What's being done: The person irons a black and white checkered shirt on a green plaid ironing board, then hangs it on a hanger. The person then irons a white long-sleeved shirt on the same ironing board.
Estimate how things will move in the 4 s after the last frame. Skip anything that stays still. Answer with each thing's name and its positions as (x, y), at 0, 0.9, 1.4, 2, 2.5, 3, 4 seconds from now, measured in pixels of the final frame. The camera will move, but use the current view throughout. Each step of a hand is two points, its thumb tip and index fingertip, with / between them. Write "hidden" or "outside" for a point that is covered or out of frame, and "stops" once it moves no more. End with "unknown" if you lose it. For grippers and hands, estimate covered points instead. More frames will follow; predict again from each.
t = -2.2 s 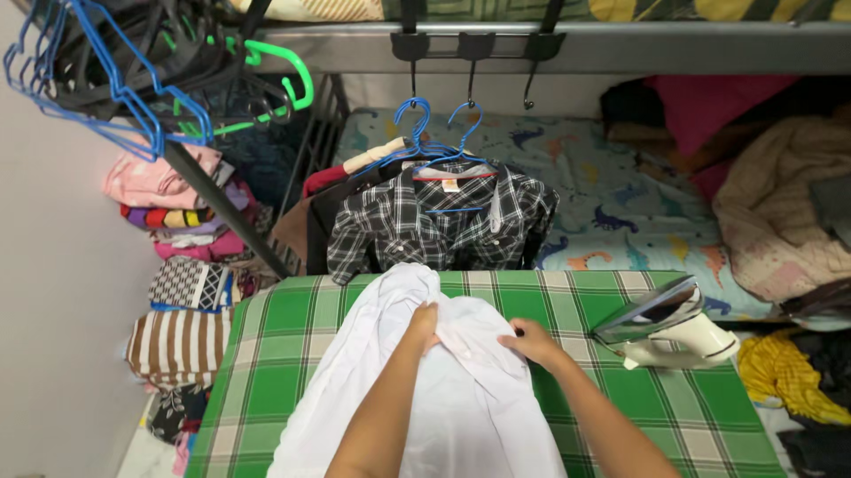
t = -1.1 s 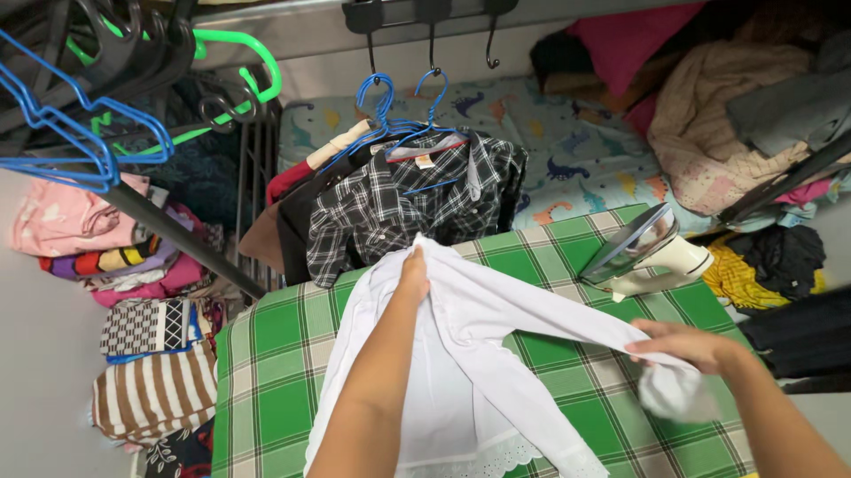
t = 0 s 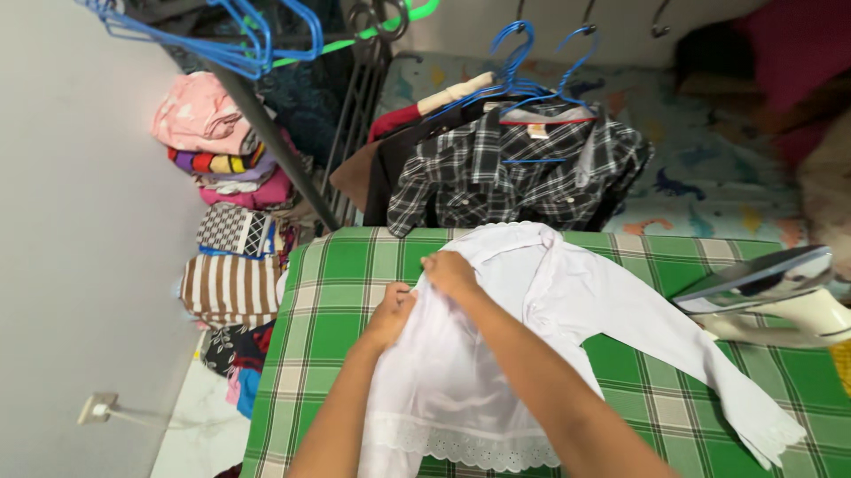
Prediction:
white long-sleeved shirt: (472, 352) (524, 359) (537, 356) (540, 370) stops
left hand: (418, 303)/(407, 296) (498, 308)/(484, 313) (509, 328)/(510, 313) (504, 315)/(501, 310) (501, 313)/(499, 310) (497, 310)/(496, 309) (502, 323)/(501, 323)
right hand: (426, 259)/(430, 266) (513, 295)/(515, 304) (534, 307)/(524, 299) (527, 311)/(524, 305) (528, 320)/(523, 314) (515, 314)/(511, 312) (513, 323)/(508, 315)

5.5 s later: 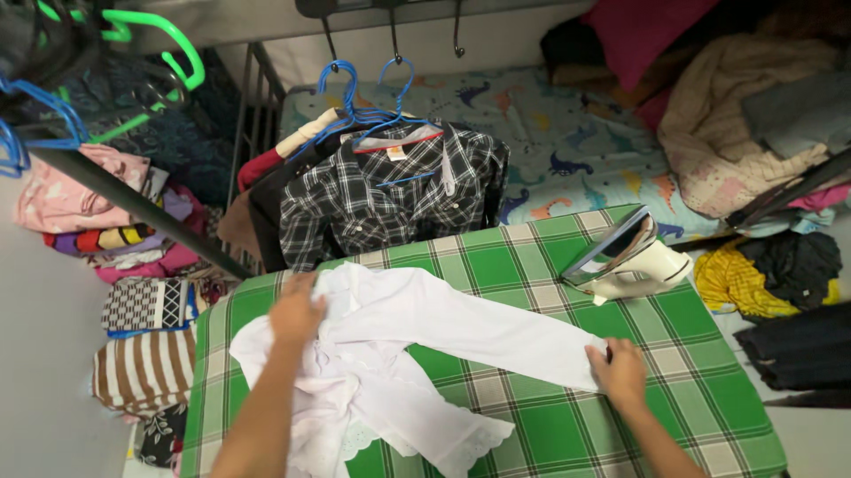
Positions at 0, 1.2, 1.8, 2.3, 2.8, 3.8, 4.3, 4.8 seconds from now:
white long-sleeved shirt: (372, 352) (361, 365) stops
cream clothes iron: (630, 259) (617, 332) (545, 342) (423, 296) (540, 331) (458, 315) (448, 303) (605, 342)
left hand: (323, 298)/(310, 273) (423, 313)/(420, 283) (399, 300)/(399, 272) (380, 300)/(369, 274) (376, 299)/(365, 273) (388, 295)/(377, 270) stops
right hand: (586, 348)/(604, 345) (607, 326)/(618, 304) (530, 345)/(543, 324) (403, 277)/(428, 274) (519, 307)/(545, 301) (440, 308)/(463, 297) (430, 296)/(458, 286) (594, 342)/(613, 328)

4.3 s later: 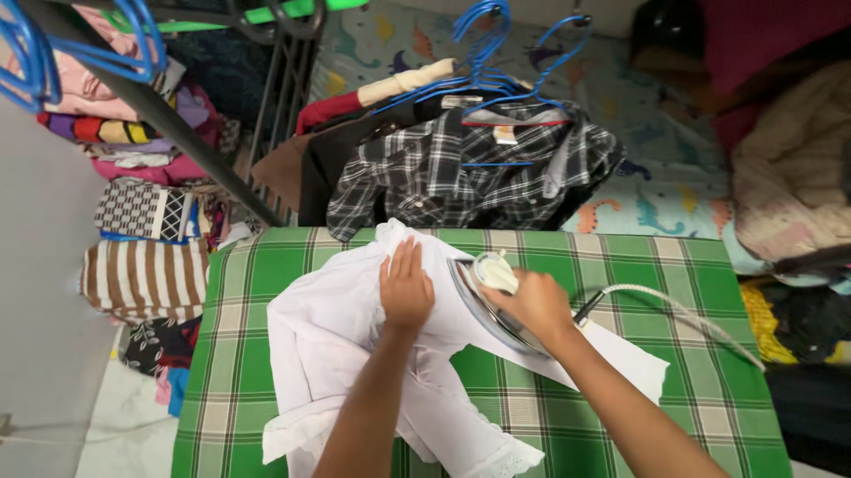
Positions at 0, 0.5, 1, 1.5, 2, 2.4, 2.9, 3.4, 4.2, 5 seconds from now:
white long-sleeved shirt: (366, 343) (366, 343) (366, 343) (366, 343) (366, 343) (366, 343) (408, 337) (407, 353) (418, 352) (455, 348)
cream clothes iron: (503, 305) (690, 393) (612, 383) (477, 332) (582, 344) (686, 360) (719, 316) (768, 376) stops
left hand: (423, 274)/(417, 245) (423, 272)/(418, 242) (428, 275)/(420, 241) (420, 266)/(428, 240) (418, 266)/(429, 240) (429, 272)/(432, 241) (506, 295)/(498, 285) (468, 269)/(448, 266) (435, 187)/(425, 182) (511, 189)/(499, 197)
right hand: (481, 291)/(511, 284) (649, 382)/(670, 370) (579, 363)/(592, 343) (477, 326)/(503, 305) (572, 332)/(598, 320) (662, 333)/(691, 329) (662, 291)/(683, 281) (626, 315)/(640, 309) (530, 409)/(524, 410) (538, 369)/(542, 369)

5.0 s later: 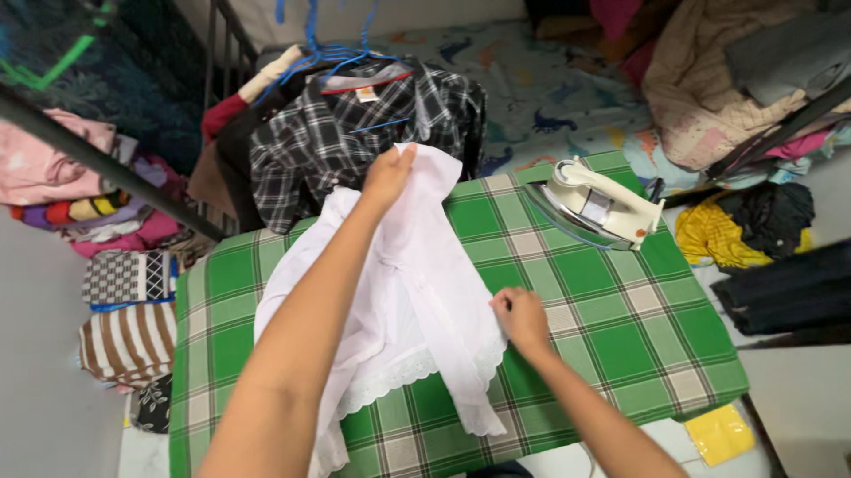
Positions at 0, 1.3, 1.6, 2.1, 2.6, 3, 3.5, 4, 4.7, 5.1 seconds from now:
white long-sleeved shirt: (399, 292) (433, 354) (423, 299) (436, 318) (442, 314) (437, 316) (432, 334) (437, 325) (423, 321) (423, 324)
left hand: (411, 146)/(411, 159) (273, 257)/(287, 193) (322, 232)/(310, 179) (345, 278)/(316, 253) (333, 321)/(319, 323) (314, 348)/(301, 334) (395, 305)/(403, 283) (380, 258)/(378, 248) (349, 256)/(330, 235) (313, 297)/(306, 300)
right hand: (492, 302)/(497, 302) (595, 216)/(586, 214) (520, 199)/(520, 195) (509, 254)/(512, 224) (544, 295)/(600, 282) (556, 307)/(565, 291) (460, 296)/(449, 271) (499, 229)/(500, 214) (440, 245)/(427, 226) (456, 265)/(454, 227)

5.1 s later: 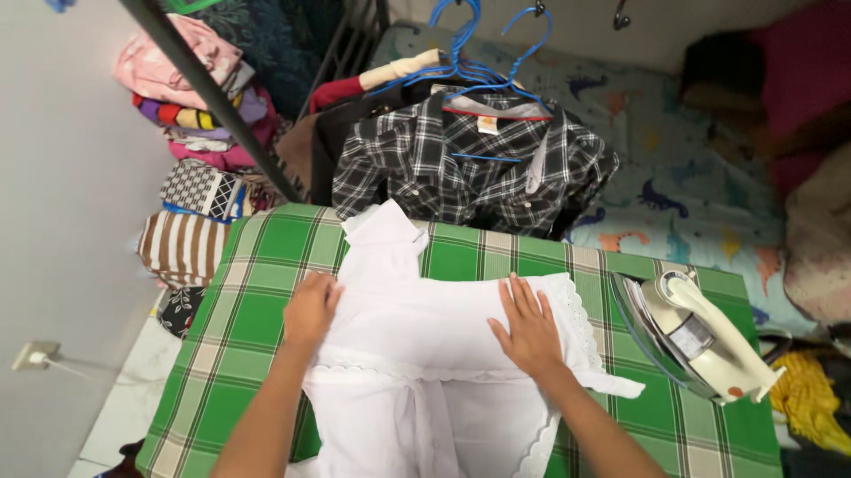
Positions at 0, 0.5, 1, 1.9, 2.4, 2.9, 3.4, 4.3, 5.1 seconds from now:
white long-sleeved shirt: (432, 361) (436, 357) (436, 357) (436, 357) (436, 357) (436, 357) (436, 357) (458, 365) (443, 358)
cream clothes iron: (691, 337) (691, 337) (661, 332) (380, 310) (329, 309) (485, 319) (573, 343) (335, 325) (499, 327)
left hand: (340, 290)/(333, 290) (357, 289)/(342, 295) (347, 299)/(355, 293) (314, 293)/(309, 283) (290, 312)/(274, 283) (323, 289)/(322, 267) (322, 321)/(337, 291) (363, 272)/(357, 266) (355, 271)/(346, 267)
right hand: (491, 320)/(505, 282) (654, 301)/(690, 269) (675, 321)/(688, 311) (420, 296)/(433, 296) (370, 293)/(379, 294) (515, 309)/(522, 303) (612, 336)/(619, 323) (378, 329)/(382, 323) (535, 324)/(540, 319)

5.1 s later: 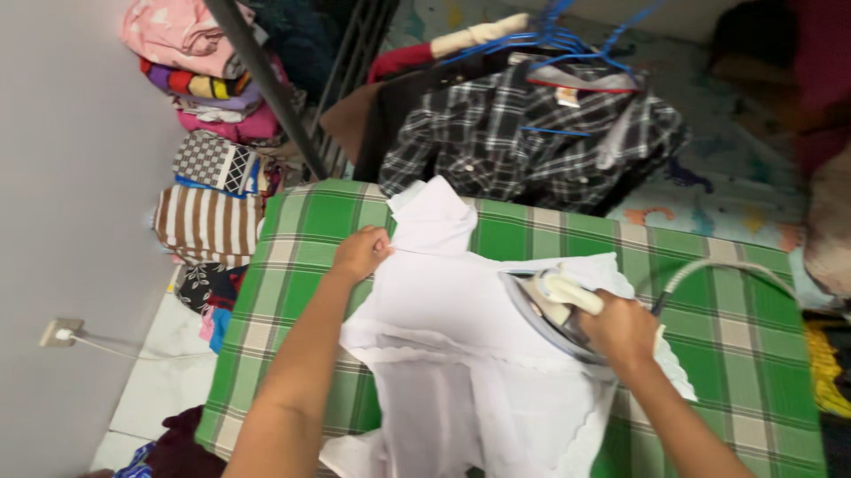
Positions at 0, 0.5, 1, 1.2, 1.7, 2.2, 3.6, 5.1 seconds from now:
white long-sleeved shirt: (479, 339) (502, 354) (499, 345) (496, 348) (496, 312) (499, 274) (478, 275) (479, 254)
cream clothes iron: (561, 312) (721, 345) (773, 366) stops
left hand: (393, 253)/(383, 249) (389, 258)/(381, 257) (387, 260)/(377, 268) (388, 257)/(383, 262) (389, 217)/(392, 220) (412, 264)/(397, 251) (389, 268)/(388, 242) (410, 282)/(393, 252)
right hand: (588, 307)/(591, 302) (730, 330)/(736, 327) (755, 332)/(787, 316) (613, 303)/(643, 266) (603, 241)/(609, 237) (540, 402)/(522, 370) (622, 297)/(615, 295) (594, 305)/(605, 313)

